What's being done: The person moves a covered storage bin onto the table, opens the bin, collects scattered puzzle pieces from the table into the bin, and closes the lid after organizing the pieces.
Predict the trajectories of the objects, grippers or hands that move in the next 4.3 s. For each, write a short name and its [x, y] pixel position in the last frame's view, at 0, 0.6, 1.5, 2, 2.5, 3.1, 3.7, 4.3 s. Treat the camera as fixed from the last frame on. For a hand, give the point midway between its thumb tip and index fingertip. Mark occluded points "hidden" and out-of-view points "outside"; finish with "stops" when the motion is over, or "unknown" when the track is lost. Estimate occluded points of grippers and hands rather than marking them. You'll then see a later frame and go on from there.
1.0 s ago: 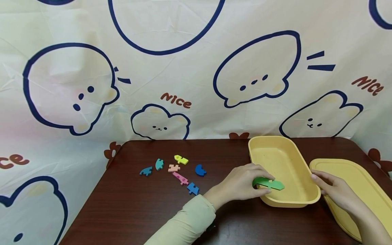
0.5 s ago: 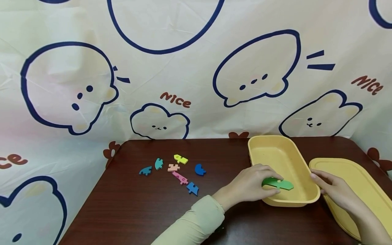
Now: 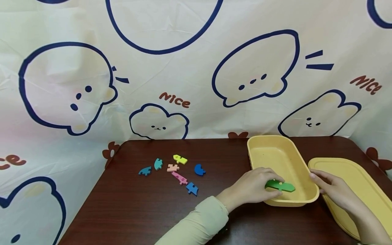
green puzzle piece: [280, 186] [281, 195] stops
left hand: [280, 189] [280, 192] [278, 192] [267, 199] [247, 203] [231, 204] [214, 198] [204, 195]

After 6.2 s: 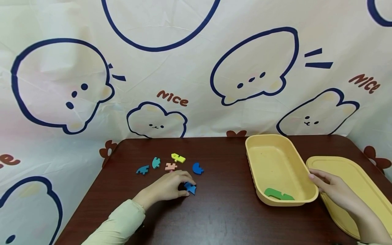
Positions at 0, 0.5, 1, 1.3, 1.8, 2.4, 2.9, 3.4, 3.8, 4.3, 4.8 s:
blue trapezoid puzzle piece: [190, 188] [190, 187] [192, 187] [194, 186] [199, 186] [209, 184] [217, 182] [224, 180] [229, 181] [236, 180] [246, 179]
left hand: [189, 190] [189, 189] [191, 189] [194, 188] [199, 189] [209, 186] [217, 184] [224, 183] [229, 183] [237, 183] [247, 182]

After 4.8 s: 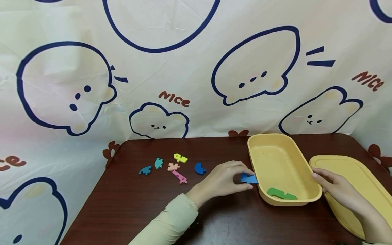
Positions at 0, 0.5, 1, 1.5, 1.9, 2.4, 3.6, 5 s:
blue trapezoid puzzle piece: [249, 178] [259, 178] [266, 179] [271, 180] [272, 181] [267, 183] stops
left hand: [249, 182] [259, 181] [266, 182] [270, 183] [271, 183] [271, 183] [255, 179] [211, 174]

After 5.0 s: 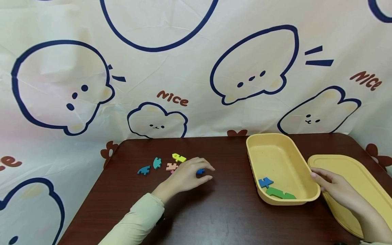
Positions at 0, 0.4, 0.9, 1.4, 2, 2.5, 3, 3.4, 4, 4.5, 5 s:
long pink puzzle piece: [178, 177] [178, 177] [178, 177] [178, 177] [180, 178] [179, 179] [178, 178] [178, 177] [183, 176] [187, 176] [192, 176]
left hand: [209, 174] [198, 174] [184, 176] [178, 177] [178, 180] [178, 182] [178, 181] [178, 180] [183, 179] [187, 179] [192, 179]

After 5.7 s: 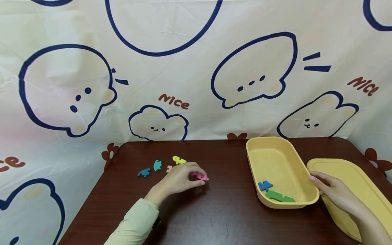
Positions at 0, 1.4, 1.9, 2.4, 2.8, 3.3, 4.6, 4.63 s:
long pink puzzle piece: [201, 176] [216, 177] [224, 177] [234, 175] [245, 174] [261, 173] [288, 183] [288, 183]
left hand: [201, 180] [218, 181] [226, 181] [237, 178] [247, 178] [261, 179] [290, 189] [291, 189]

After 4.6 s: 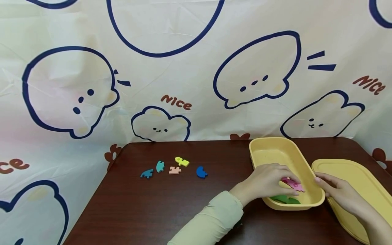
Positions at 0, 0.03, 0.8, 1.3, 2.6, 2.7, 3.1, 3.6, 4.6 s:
long pink puzzle piece: [293, 184] [293, 184] [298, 184] [290, 193] stops
left hand: [295, 190] [296, 190] [302, 189] [300, 190] [285, 180] [283, 179] [275, 181] [258, 181] [225, 178]

